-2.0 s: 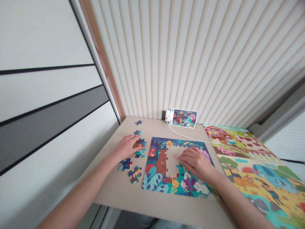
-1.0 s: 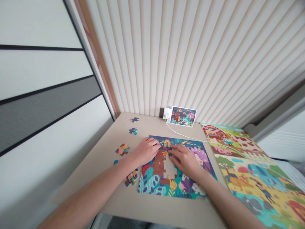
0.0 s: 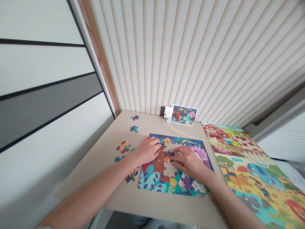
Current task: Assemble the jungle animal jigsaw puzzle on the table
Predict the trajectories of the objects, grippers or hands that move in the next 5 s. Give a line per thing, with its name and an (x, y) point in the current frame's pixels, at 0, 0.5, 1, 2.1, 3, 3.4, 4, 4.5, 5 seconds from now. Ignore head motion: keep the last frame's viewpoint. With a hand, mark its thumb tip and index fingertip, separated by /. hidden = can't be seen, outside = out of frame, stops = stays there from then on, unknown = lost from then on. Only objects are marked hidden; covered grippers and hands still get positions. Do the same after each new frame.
left hand: (161, 150)/(161, 149) (162, 151)/(162, 149) (166, 161)/(163, 148) (167, 160)/(164, 147) (140, 134)/(143, 132) (115, 157)/(118, 151) (116, 162)/(120, 159) (119, 150)/(126, 141) (123, 146)/(127, 142)
right hand: (173, 162)/(169, 160) (174, 162)/(169, 160) (173, 161)/(169, 160) (182, 160)/(175, 161) (184, 157)/(179, 156) (185, 155)/(179, 154) stops

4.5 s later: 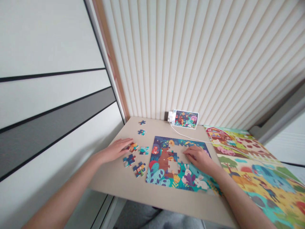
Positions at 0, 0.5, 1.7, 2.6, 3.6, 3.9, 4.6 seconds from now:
orange and teal puzzle piece: (133, 147) (134, 146) (173, 163) stops
left hand: (129, 149)/(134, 142) (132, 146)/(135, 143) (165, 160)/(168, 156) (166, 172)/(169, 170) (168, 179)/(173, 175) (162, 173)/(163, 172) (129, 165)/(131, 155)
right hand: (188, 154)/(183, 154) (188, 154)/(183, 154) (179, 160)/(175, 159) (174, 160)/(171, 160) (179, 166)/(182, 165) (192, 151)/(197, 154) (198, 149)/(202, 152)

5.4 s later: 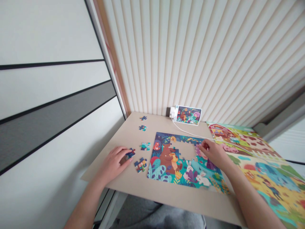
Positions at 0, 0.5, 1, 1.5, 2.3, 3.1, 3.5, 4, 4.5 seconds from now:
dark navy puzzle piece: (143, 118) (143, 118) (143, 118) (143, 118) (143, 118) (145, 118) (147, 118) (174, 141) (173, 141)
left hand: (131, 159)/(132, 152) (135, 172)/(141, 159) (135, 171)/(143, 160) (135, 173)/(135, 164) (133, 158)/(132, 150) (146, 122)/(144, 120) (147, 122)/(145, 120) (174, 146)/(172, 139) (157, 138)/(157, 136)
right hand: (199, 146)/(204, 149) (199, 146)/(203, 150) (199, 146)/(202, 150) (199, 147)/(202, 150) (198, 147)/(202, 151) (198, 147)/(202, 151) (197, 148)/(200, 151) (191, 149)/(194, 152) (176, 148)/(175, 141)

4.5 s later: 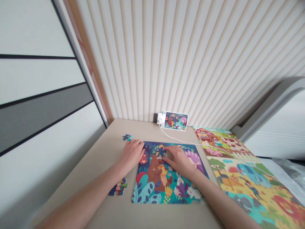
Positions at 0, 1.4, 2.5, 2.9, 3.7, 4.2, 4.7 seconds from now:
dark navy puzzle piece: (162, 152) (162, 154) (164, 157) (165, 157) (169, 154) (168, 152) (165, 154)
left hand: (144, 148)/(144, 146) (158, 163)/(161, 160) (158, 167)/(164, 164) (159, 167)/(163, 164) (149, 152)/(150, 152) stops
right hand: (164, 158)/(163, 150) (168, 158)/(164, 150) (168, 162)/(165, 153) (170, 164)/(167, 154) (175, 159)/(171, 149) (174, 157)/(170, 147) (167, 159)/(166, 149)

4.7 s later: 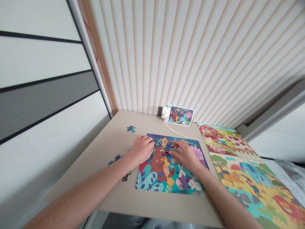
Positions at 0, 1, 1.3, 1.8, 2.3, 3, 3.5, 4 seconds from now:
blue puzzle piece with red tab: (115, 160) (115, 160) (115, 160) (115, 160) (115, 160) (115, 160) (117, 163) (111, 155)
left hand: (154, 146)/(155, 146) (158, 151)/(162, 149) (159, 154)/(164, 153) (160, 154)/(165, 150) (160, 154)/(165, 151) (114, 170)/(119, 159) (112, 171)/(123, 156) (114, 163)/(115, 149)
right hand: (170, 152)/(170, 143) (167, 151)/(168, 143) (170, 150)/(169, 144) (173, 150)/(169, 148) (175, 153)/(169, 153) (196, 143)/(193, 140) (194, 145)/(190, 142) (193, 145)/(189, 144)

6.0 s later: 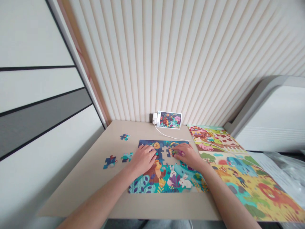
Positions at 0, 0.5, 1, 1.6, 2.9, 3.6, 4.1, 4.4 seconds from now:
blue puzzle piece with red tab: (110, 162) (110, 162) (110, 162) (110, 162) (110, 162) (109, 162) (114, 159) (161, 160)
left hand: (156, 155)/(157, 155) (155, 156)/(156, 156) (160, 160)/(164, 155) (162, 159)/(165, 156) (162, 159)/(166, 155) (115, 164)/(118, 150) (115, 164)/(117, 154) (162, 168)/(163, 156)
right hand: (175, 155)/(172, 150) (173, 158)/(169, 150) (169, 154)/(166, 146) (171, 154)/(168, 152) (172, 154)/(168, 155) (180, 148)/(176, 147) (178, 148)/(174, 148) (177, 150)/(173, 149)

